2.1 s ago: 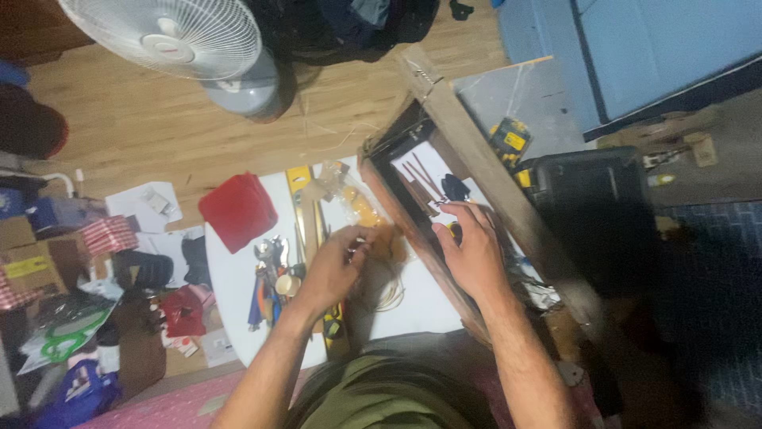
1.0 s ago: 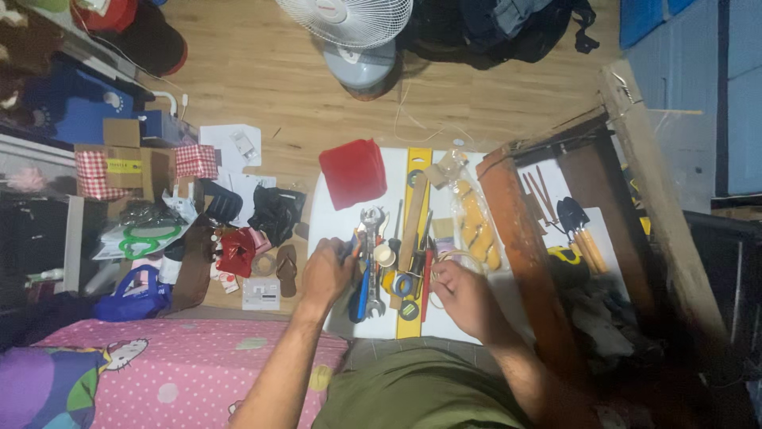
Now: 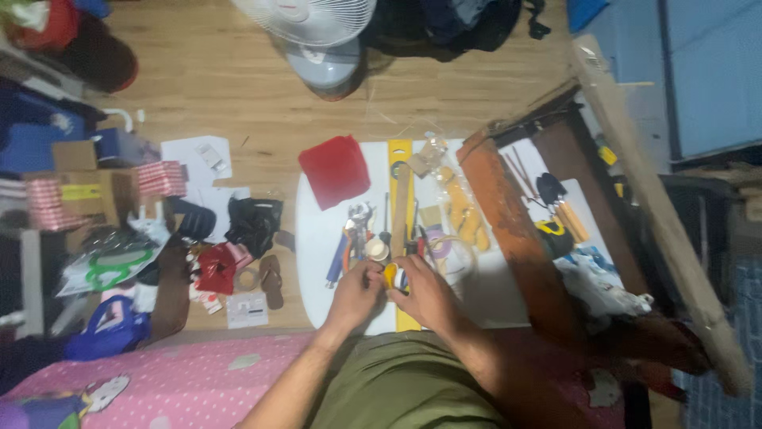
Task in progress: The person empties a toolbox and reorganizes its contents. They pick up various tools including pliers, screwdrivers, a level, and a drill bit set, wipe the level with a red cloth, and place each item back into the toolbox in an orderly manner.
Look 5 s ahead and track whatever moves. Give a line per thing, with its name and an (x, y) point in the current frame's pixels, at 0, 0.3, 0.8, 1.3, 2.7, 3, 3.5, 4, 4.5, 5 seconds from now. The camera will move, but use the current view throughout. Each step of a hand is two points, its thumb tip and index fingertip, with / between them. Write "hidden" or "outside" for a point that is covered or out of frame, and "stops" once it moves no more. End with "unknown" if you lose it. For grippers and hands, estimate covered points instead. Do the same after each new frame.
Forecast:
yellow and blue tape rolls: (394, 278) (432, 273) (597, 261) (563, 267) hidden (570, 267) stops
thin dark pen-like tool: (414, 222) (414, 222) (414, 222) (414, 222) (414, 222) (414, 222) (414, 222) (419, 227) (466, 232) (579, 222)
left hand: (378, 274)/(377, 268) (399, 268)/(404, 267) (470, 266)/(468, 260) (499, 266)/(500, 256) (459, 225)/(456, 215) (419, 233)/(414, 223) (370, 252)/(367, 244) (351, 250)/(350, 247) (409, 247)/(409, 242) (449, 246)/(447, 242)
right hand: (389, 293)/(395, 259) (425, 291)/(438, 257) (586, 266)/(604, 245) (560, 273)/(576, 252) (584, 261)/(594, 243) (497, 258)/(508, 234) (454, 253)/(461, 234) (428, 246)/(433, 243) (478, 242)/(470, 242) (586, 230)/(583, 241)

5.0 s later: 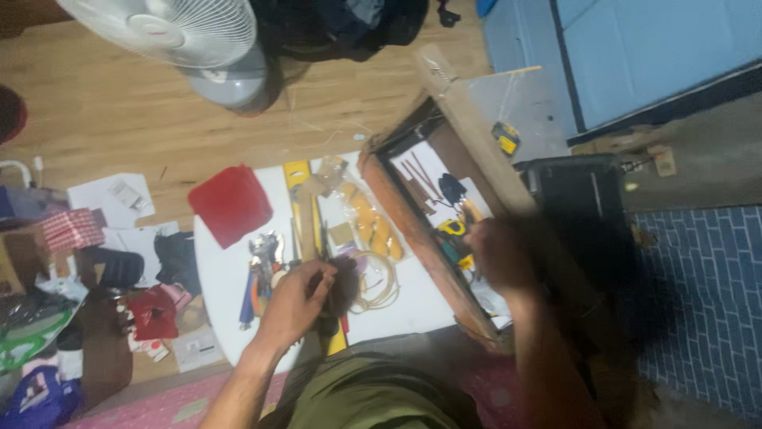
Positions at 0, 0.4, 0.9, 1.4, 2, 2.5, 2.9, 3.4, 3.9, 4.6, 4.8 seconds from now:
clear plastic bag of yellow items: (364, 218) (364, 218) (364, 218) (364, 218) (364, 218) (364, 218) (364, 218) (364, 218) (360, 214) (363, 196) (367, 200)
left hand: (330, 277)/(332, 270) (348, 272)/(348, 265) (288, 271)/(287, 262) (295, 268)/(297, 260) (271, 291)/(270, 278) (257, 306)/(244, 299) (257, 301)/(244, 294) (267, 287)/(263, 277) (276, 281)/(276, 271) (314, 254)/(310, 242) (339, 242)/(335, 229)
right hand: (470, 230)/(472, 240) (445, 251)/(447, 247) (446, 248)/(442, 246) (407, 244)/(407, 240) (316, 291)/(321, 277) (302, 298)/(308, 281) (335, 282)/(342, 277) (358, 263)/(366, 255) (361, 249)/(380, 218) (370, 236)/(385, 220) (374, 232)/(390, 217)

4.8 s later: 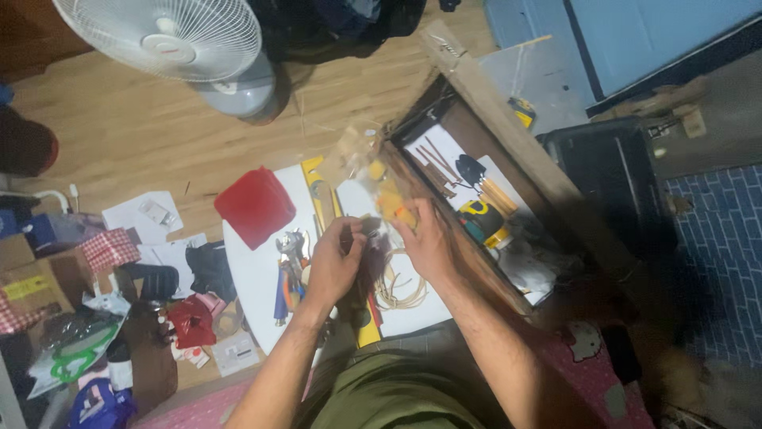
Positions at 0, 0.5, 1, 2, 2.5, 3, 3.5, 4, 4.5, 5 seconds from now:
clear plastic bag of yellow items: (386, 191) (439, 188) (505, 209) (505, 216) (506, 211) (508, 206) (515, 221) stops
black and yellow screwdriver: (348, 275) (348, 275) (348, 275) (348, 275) (348, 275) (348, 275) (348, 275) (348, 275) (349, 275) (369, 288)
left hand: (361, 234)/(357, 221) (436, 219)/(421, 192) (504, 223)/(494, 214) (512, 230)/(485, 202) (477, 209)/(474, 208) (479, 231)/(480, 205) (354, 234)/(357, 226) (321, 320)/(323, 310) (314, 306)/(316, 298) (356, 297)/(357, 287)
right hand: (396, 222)/(410, 205) (458, 232)/(470, 214) (518, 246)/(544, 217) (534, 232)/(534, 227) (522, 246)/(528, 223) (522, 235)/(527, 221) (431, 264)/(431, 258) (338, 301)/(360, 291) (342, 300)/(365, 292) (376, 318)/(392, 306)

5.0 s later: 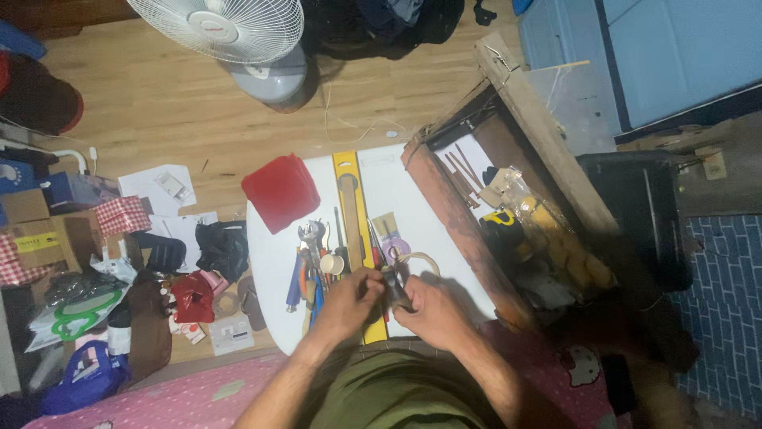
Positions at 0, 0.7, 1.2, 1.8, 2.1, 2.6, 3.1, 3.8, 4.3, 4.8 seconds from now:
black and yellow screwdriver: (392, 280) (418, 278) (428, 285) (393, 289) (373, 280) (365, 285) (372, 274) (365, 256) hidden hidden
coil of beige cord: (417, 272) (417, 272) (417, 272) (417, 272) (417, 272) (417, 272) (421, 288) (529, 235) (515, 250) (545, 260)
left hand: (378, 287)/(379, 277) (422, 298)/(413, 292) (314, 308)/(310, 303) (334, 297)/(331, 290) (369, 289)/(364, 279) (363, 287)/(357, 277) (374, 271)/(365, 263) (377, 263)/(362, 254) (393, 254)/(378, 239) (529, 242)/(552, 225)
right hand: (396, 310)/(413, 301) (418, 308)/(436, 301) (422, 304)/(425, 290) (384, 302)/(398, 300) (366, 310)/(377, 303) (421, 270)/(421, 244) (441, 272)/(436, 263) (548, 274)/(540, 269) (530, 280)/(526, 277) (538, 275)/(542, 260)

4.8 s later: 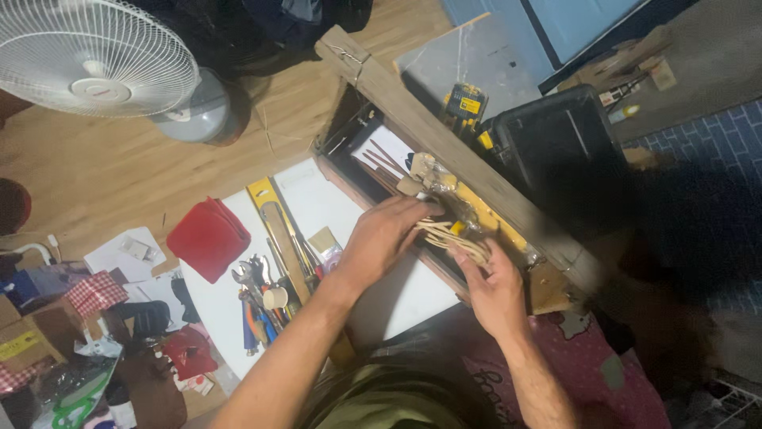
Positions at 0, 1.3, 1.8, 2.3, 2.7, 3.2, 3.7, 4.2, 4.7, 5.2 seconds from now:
black and yellow screwdriver: hidden (316, 298) (316, 298) (316, 298) (316, 294) (322, 296) (320, 301) (321, 298) (333, 296) (360, 276)
coil of beige cord: (454, 241) (443, 263) (433, 253) stops
left hand: (423, 230)/(439, 207) (426, 266)/(428, 247) (421, 278)/(421, 225) (243, 333)/(242, 314) (242, 340)/(241, 326) (223, 341)/(222, 330) (243, 348)/(233, 338) (253, 356)/(239, 348) (238, 350)/(217, 341) (339, 284)/(344, 270)
right hand: (459, 255)/(461, 238) (446, 266)/(443, 257) (449, 276)/(444, 239) (315, 310)/(318, 299) (296, 323)/(317, 307) (303, 324)/(321, 313) (302, 328)/(320, 316) (304, 324)/(322, 311) (318, 323)/(334, 317) (343, 306)/(350, 291)

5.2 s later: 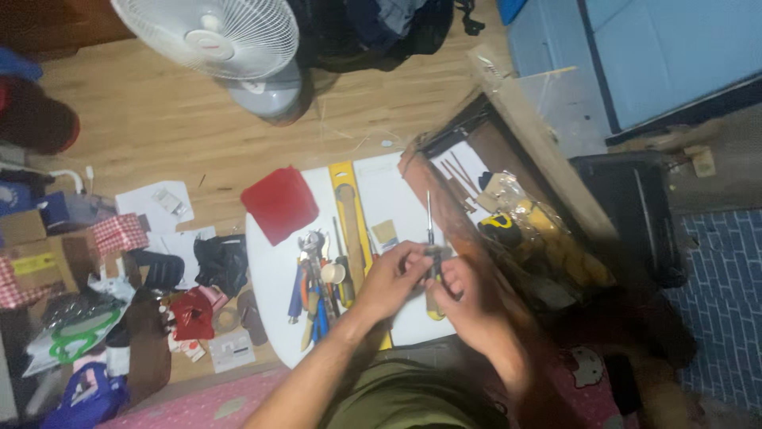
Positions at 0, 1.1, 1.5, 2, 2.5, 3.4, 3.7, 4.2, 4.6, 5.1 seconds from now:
black and yellow screwdriver: (435, 265) (468, 195) (463, 186) (461, 184) (460, 185) (467, 197) stops
purple tape roll: hidden hidden hidden hidden hidden (394, 258) (395, 260) (435, 236) (496, 202) (466, 213)
left hand: (430, 263)/(432, 253) (435, 243)/(435, 238) (431, 241)/(428, 234) (414, 249)/(413, 244) (408, 253)/(405, 247) (312, 277)/(308, 273) (317, 280)/(315, 278) (344, 271)/(341, 264) (363, 267)/(358, 261) (446, 238)/(444, 231)
right hand: (427, 284)/(433, 274) (478, 208)/(482, 194) (470, 196)/(473, 188) (468, 197)/(471, 190) (462, 200)/(469, 188) (392, 260)/(398, 238) (397, 277)/(391, 244) (427, 246)/(429, 220) (509, 200)/(507, 179) (481, 218)/(484, 200)

